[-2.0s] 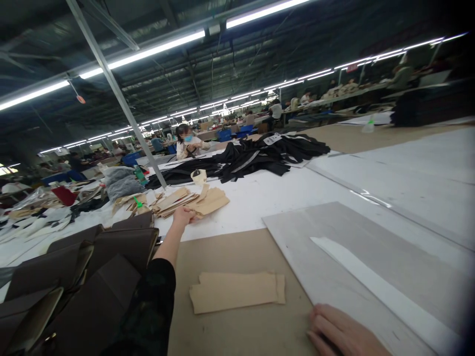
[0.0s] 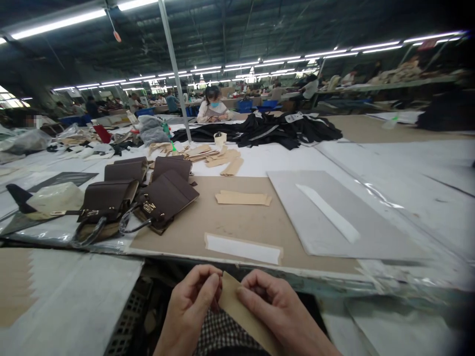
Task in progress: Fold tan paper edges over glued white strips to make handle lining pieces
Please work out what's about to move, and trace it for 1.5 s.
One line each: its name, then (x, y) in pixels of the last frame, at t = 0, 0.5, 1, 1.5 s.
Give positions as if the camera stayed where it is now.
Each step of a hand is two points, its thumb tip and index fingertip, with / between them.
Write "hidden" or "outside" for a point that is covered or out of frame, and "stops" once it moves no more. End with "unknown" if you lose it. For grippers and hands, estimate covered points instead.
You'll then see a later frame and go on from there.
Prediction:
plain tan paper strip: (247, 315) (242, 315) (243, 314) (244, 259)
left hand: (218, 275)/(222, 278) (219, 280)/(227, 280) (223, 276)/(226, 290) (206, 236)/(210, 245)
right hand: (237, 288)/(243, 303) (232, 286)/(239, 301) (230, 286)/(237, 302) (264, 254)/(261, 261)

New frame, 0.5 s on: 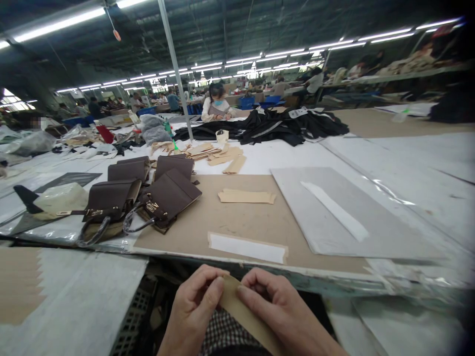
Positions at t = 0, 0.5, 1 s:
plain tan paper strip: (247, 316) (248, 315) (249, 259)
left hand: (223, 281)/(231, 280) (227, 277)/(230, 290) (209, 236)/(214, 245)
right hand: (236, 287)/(244, 302) (235, 287)/(242, 303) (269, 254)/(265, 261)

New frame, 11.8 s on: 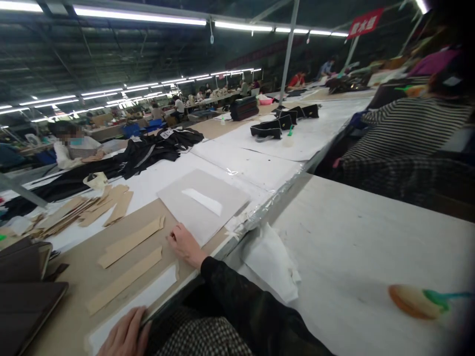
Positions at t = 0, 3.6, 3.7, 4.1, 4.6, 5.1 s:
tan paper with glued white strip: (136, 306) (136, 306) (136, 306) (145, 296) (138, 309) (140, 309)
dark brown handbag: (26, 318) (38, 267) stops

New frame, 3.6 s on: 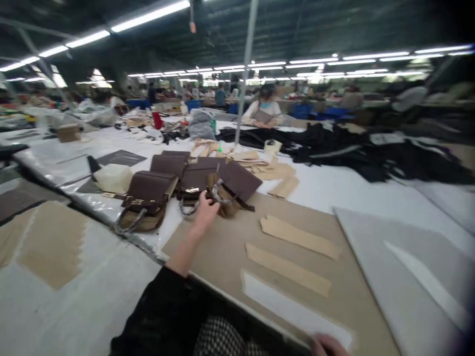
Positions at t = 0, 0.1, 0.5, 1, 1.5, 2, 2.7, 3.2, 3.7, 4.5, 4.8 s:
tan paper with glued white strip: (293, 310) (293, 310) (305, 321) (283, 311) stops
left hand: (219, 203)/(213, 194) (220, 217)/(218, 206) (291, 306)/(295, 307) outside outside outside outside outside outside outside outside

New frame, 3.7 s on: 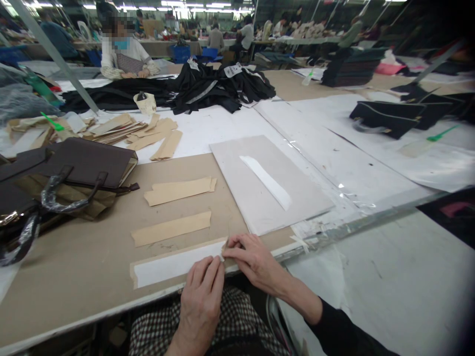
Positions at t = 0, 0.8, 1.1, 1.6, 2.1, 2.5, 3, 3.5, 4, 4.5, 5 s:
left hand: (219, 281)/(225, 264) (217, 278)/(225, 266) (211, 266)/(221, 255) (214, 260)/(222, 246) stops
right hand: (238, 255)/(223, 256) (240, 257)/(227, 260) (241, 256)/(226, 255) (241, 247)/(226, 241) (237, 246)/(224, 241) (231, 249)/(223, 246) (240, 251)/(225, 248) (238, 251)/(224, 248) (237, 247)/(223, 245) (236, 247)/(224, 246) (234, 260)/(218, 250)

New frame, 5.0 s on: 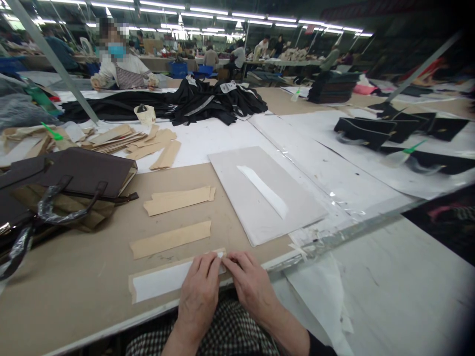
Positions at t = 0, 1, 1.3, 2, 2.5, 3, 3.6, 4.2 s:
tan paper with glued white strip: (177, 277) (184, 273) (181, 275) (182, 272) stops
left hand: (214, 270)/(223, 258) (136, 286)/(134, 268) (120, 301)/(130, 271) (124, 309)/(133, 298) (122, 318)/(138, 295) (118, 318)/(137, 301) (118, 309)/(136, 289) (121, 307)/(137, 289)
right hand: (235, 271)/(219, 260) (161, 304)/(143, 306) (164, 302)/(143, 306) (156, 303)/(138, 309) (158, 302)/(130, 308) (163, 297)/(143, 305) (156, 307)/(134, 300) (155, 298)/(134, 290)

